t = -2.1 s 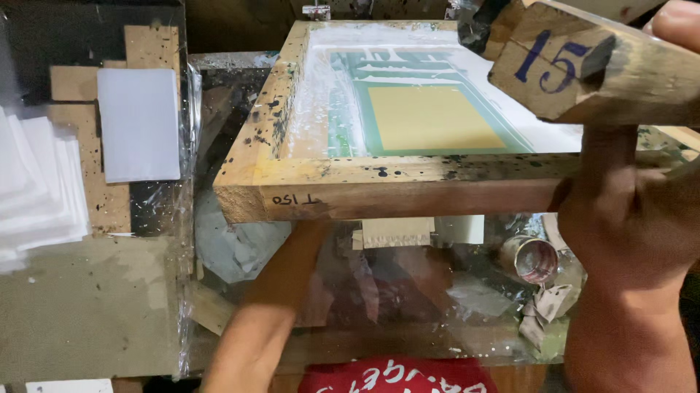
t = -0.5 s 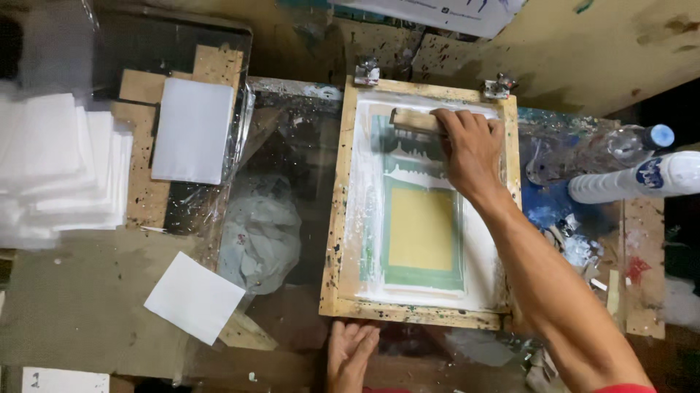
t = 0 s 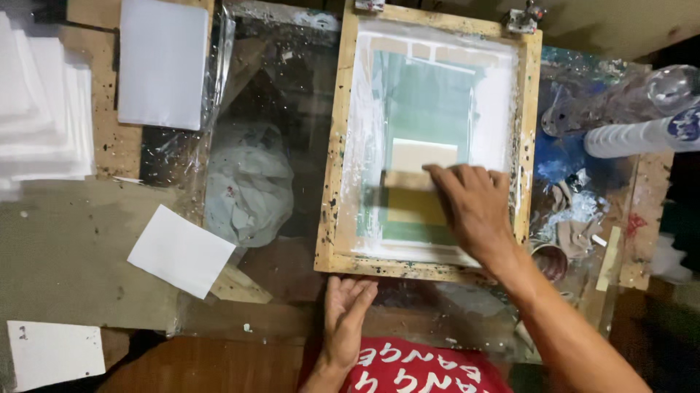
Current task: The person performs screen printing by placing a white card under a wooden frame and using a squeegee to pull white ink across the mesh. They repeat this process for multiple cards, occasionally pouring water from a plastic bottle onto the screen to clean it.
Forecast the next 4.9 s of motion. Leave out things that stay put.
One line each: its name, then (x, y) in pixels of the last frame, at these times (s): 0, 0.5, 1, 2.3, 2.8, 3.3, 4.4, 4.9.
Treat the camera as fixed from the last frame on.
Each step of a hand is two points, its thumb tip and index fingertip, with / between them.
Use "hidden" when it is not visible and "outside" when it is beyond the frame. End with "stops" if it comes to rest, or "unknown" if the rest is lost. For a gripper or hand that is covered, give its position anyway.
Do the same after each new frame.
wooden screen printing frame: (429, 146) (431, 144) (428, 145) hidden hidden (497, 90) (430, 150) (432, 157)
wooden squeegee: (427, 182) (423, 248) (420, 202) hidden hidden outside (473, 162) (440, 41)
left hand: (372, 295)/(357, 291) (369, 282)/(354, 288) (370, 277)/(362, 271) (384, 150)/(377, 148) (364, 157)/(293, 144) (380, 165)/(379, 170) (380, 305)/(353, 298) (381, 301)/(356, 275)
right hand: (442, 194)/(431, 176) (449, 270)/(429, 232) (444, 214)/(418, 191) unknown

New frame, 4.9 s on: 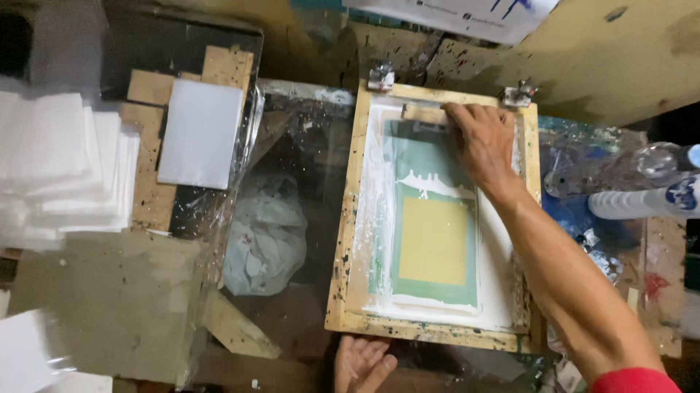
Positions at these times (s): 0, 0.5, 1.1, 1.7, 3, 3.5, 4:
wooden screen printing frame: (437, 214) (437, 203) (438, 209) (433, 204) (471, 158) (484, 165) (508, 190)
wooden squeegee: (441, 116) (432, 279) (428, 301) (432, 187) (640, 116) (667, 138) (657, 196)
left hand: (388, 360)/(363, 330) (387, 360)/(367, 353) (384, 337)/(373, 332) (381, 335)/(364, 346) (330, 201)/(348, 200) (343, 203)/(358, 204) (293, 245)/(285, 220)
right hand: (450, 128)/(448, 113) (446, 290)/(438, 270) (423, 322)/(421, 289) (447, 200)/(429, 173) (667, 236)/(690, 202) (679, 252)/(689, 188) (678, 233)/outside

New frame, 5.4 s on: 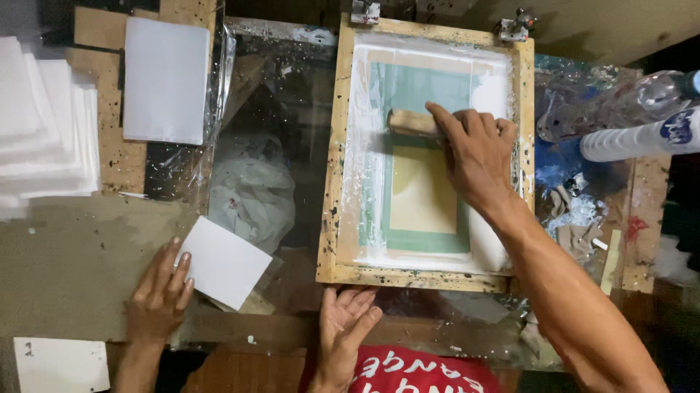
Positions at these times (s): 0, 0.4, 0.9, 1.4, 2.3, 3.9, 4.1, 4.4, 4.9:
wooden screen printing frame: (429, 155) (426, 158) (429, 154) (426, 154) (427, 157) hidden (507, 79) (513, 84) (528, 85)
wooden squeegee: (431, 126) (426, 164) (429, 242) (416, 213) (420, 229) hidden outside (667, 39) (685, 43)
left hand: (378, 318)/(355, 286) (377, 316)/(355, 288) (366, 292)/(346, 297) (367, 287)/(357, 288) (369, 286)/(358, 281) (375, 139)/(368, 134) (371, 150)/(367, 132) (348, 141)/(356, 128) (357, 148)/(362, 137)
right hand: (450, 143)/(434, 113) (441, 172)/(428, 146) (444, 251)/(432, 226) (436, 223)/(410, 201) (434, 245)/(411, 217) unknown

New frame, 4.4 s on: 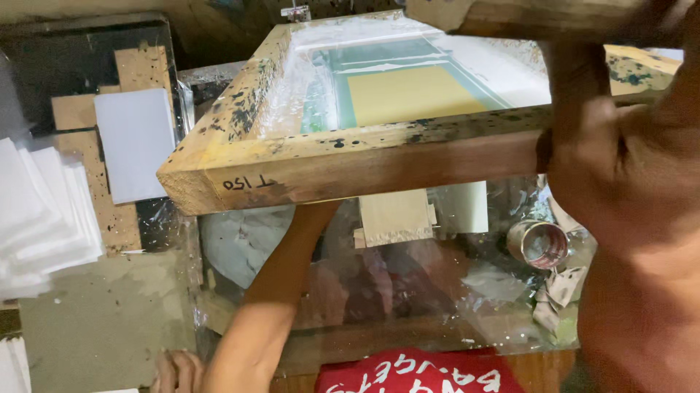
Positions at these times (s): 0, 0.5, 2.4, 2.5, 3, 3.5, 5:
wooden screen printing frame: (399, 93) (402, 95) (388, 123) (389, 123) (398, 160) (400, 160) (378, 176)
wooden squeegee: (525, 17) (530, 23) (521, 45) (525, 82) (430, 245) (393, 274) (392, 270)
plastic bottle of white ink: (639, 83) (639, 83) (639, 83) (639, 83) (639, 83) (639, 83) (474, 76)
left hand: (318, 159)/(325, 144) (327, 164)/(331, 151) (386, 253)/(366, 227) (391, 262)/(364, 231) (378, 322)/(362, 298) (369, 325)/(359, 278) (367, 294)/(359, 284)
right hand: (572, 32)/(617, 31) (576, 26)/(629, 2) (554, 100)/(551, 90) (554, 119)/(568, 90) (469, 269)/(440, 238) (403, 297)/(390, 273) (467, 120)/(450, 76)

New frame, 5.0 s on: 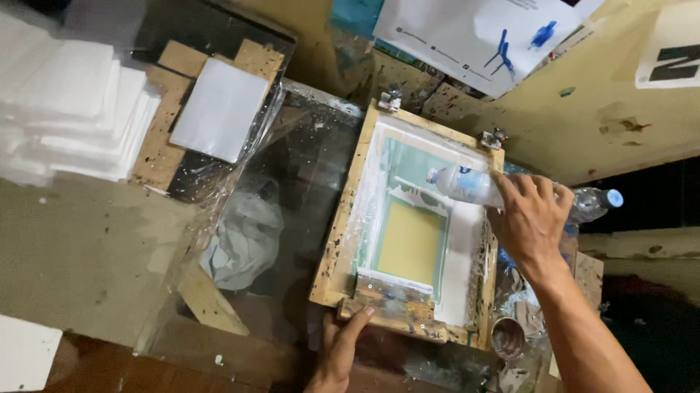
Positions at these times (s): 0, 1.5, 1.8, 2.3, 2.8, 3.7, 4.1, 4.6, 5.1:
wooden screen printing frame: (413, 224) (413, 232) (422, 232) (430, 226) (406, 221) (408, 225) (418, 223) (422, 222) (426, 223)
wooden squeegee: (394, 306) (397, 305) (398, 307) (390, 301) (365, 300) (374, 307) (384, 306) (394, 307) (397, 306)
plastic bottle of white ink: (492, 190) (495, 164) (509, 182) (525, 239) (636, 264) (616, 246) stops
clear plastic bottle with blue cap: (583, 205) (583, 205) (583, 205) (583, 205) (583, 205) (583, 205) (577, 202) (520, 196) (513, 192)
left hand: (369, 316)/(355, 309) (373, 315)/(366, 313) (371, 316)/(355, 308) (361, 310)/(347, 300) (335, 309)/(331, 302) (346, 321)/(337, 306) (359, 318)/(355, 312) (368, 317)/(355, 306) (371, 317)/(359, 313)
right hand: (495, 212)/(497, 178) (487, 166)/(493, 167) (512, 185)/(502, 180) (503, 254)/(522, 228) (590, 265)/(635, 271) (558, 262)/(607, 260) (545, 209)/(580, 214) (501, 218)/(513, 179) (508, 207)/(498, 178)

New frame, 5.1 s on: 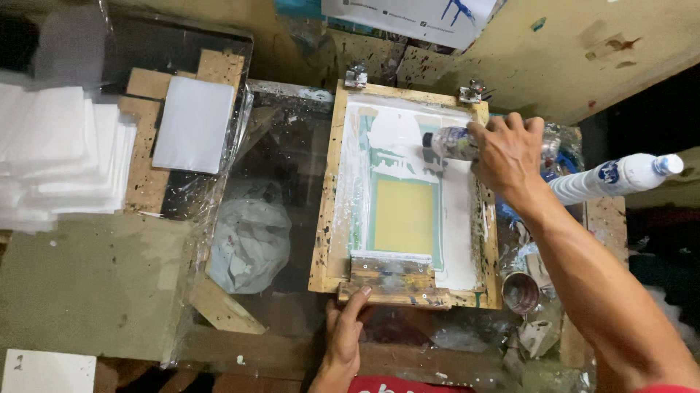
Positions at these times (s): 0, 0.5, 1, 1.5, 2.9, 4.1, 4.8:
wooden squeegee: (393, 282) (391, 281) (389, 282) (377, 287) (410, 240) (424, 108) (403, 109)
clear plastic bottle with blue cap: (487, 145) (498, 157) (515, 176) (546, 135) (559, 141) stops
left hand: (368, 296)/(357, 295) (366, 299)/(355, 293) (360, 299)/(352, 291) (349, 303)/(336, 285) (337, 301)/(352, 297) (350, 303)/(356, 297) (352, 306)/(358, 308)
right hand: (489, 161)/(473, 133) (494, 165)/(484, 157) (507, 190)/(500, 162) (525, 163)/(551, 139) (421, 263)/(426, 239) (439, 122)/(435, 109) (418, 122)/(420, 110)

